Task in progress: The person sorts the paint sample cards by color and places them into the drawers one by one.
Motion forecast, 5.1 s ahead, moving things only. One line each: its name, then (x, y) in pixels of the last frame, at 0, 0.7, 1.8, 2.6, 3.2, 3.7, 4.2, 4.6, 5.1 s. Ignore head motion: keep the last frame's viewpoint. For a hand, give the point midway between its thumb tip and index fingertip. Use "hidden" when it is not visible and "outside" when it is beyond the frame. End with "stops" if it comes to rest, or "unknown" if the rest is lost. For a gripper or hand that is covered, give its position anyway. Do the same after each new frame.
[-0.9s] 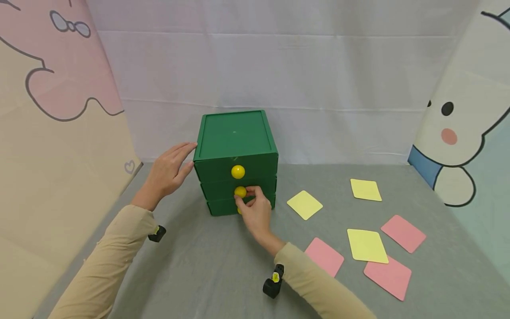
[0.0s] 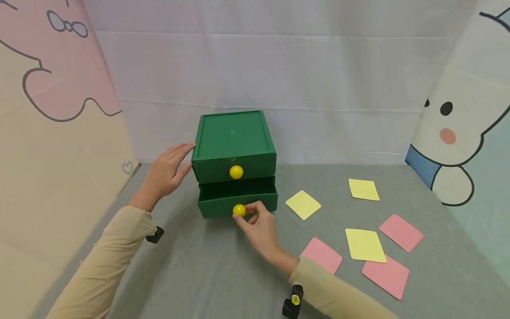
middle green drawer with yellow knob: (237, 203) (240, 220) (241, 224) stops
yellow paint sample card: (366, 245) (366, 245) (366, 245) (366, 245) (366, 246) (366, 243) (359, 230) (337, 206) (293, 188)
right hand: (237, 213) (239, 232) (256, 234) (351, 230) (361, 243) (363, 234) (362, 215) (340, 192) (297, 173)

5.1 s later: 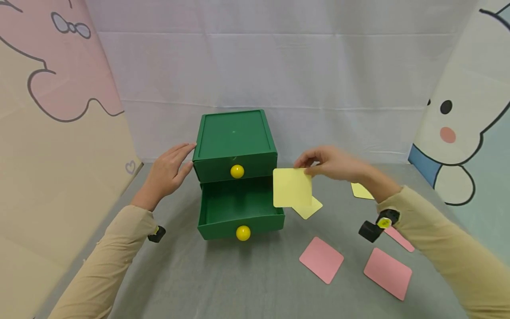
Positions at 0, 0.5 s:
yellow paint sample card: (292, 188) (262, 195)
right hand: (298, 172) (267, 181)

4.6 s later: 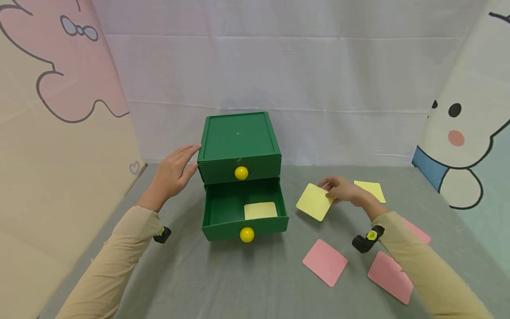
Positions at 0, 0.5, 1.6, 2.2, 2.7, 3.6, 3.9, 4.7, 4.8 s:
yellow paint sample card: (315, 202) (302, 191) (245, 209) (241, 211) stops
right hand: (321, 191) (307, 177) (250, 198) (246, 203) (245, 202) (337, 175) (361, 181) (375, 191) (374, 191)

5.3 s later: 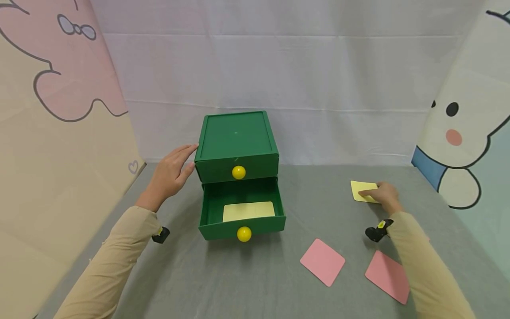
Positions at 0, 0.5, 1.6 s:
yellow paint sample card: (365, 191) (367, 194) (326, 170)
right hand: (369, 190) (379, 191) (336, 156)

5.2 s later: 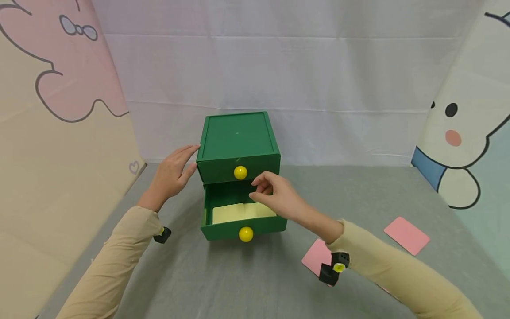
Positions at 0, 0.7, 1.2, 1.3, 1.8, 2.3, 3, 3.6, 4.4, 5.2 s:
middle green drawer with yellow knob: (244, 224) (244, 224) (244, 224) (244, 224) (244, 214) (242, 202) (242, 196) (241, 191) stops
bottom green drawer with yellow knob: hidden hidden hidden hidden hidden hidden (241, 208) (241, 208) (242, 208) (244, 219)
right hand: (250, 193) (253, 235) (247, 236) (245, 236) (245, 225) (243, 209) unknown

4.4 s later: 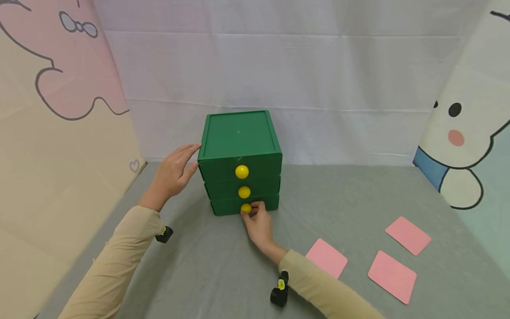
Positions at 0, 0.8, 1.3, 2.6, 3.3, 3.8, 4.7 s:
bottom green drawer with yellow knob: (243, 207) (245, 218) (247, 233) (248, 245) stops
pink paint sample card: (327, 258) (327, 258) (327, 258) (327, 258) (327, 258) (324, 263) (327, 269)
right hand: (245, 208) (245, 225) (246, 242) (255, 255) (313, 239) (322, 255) (330, 250)

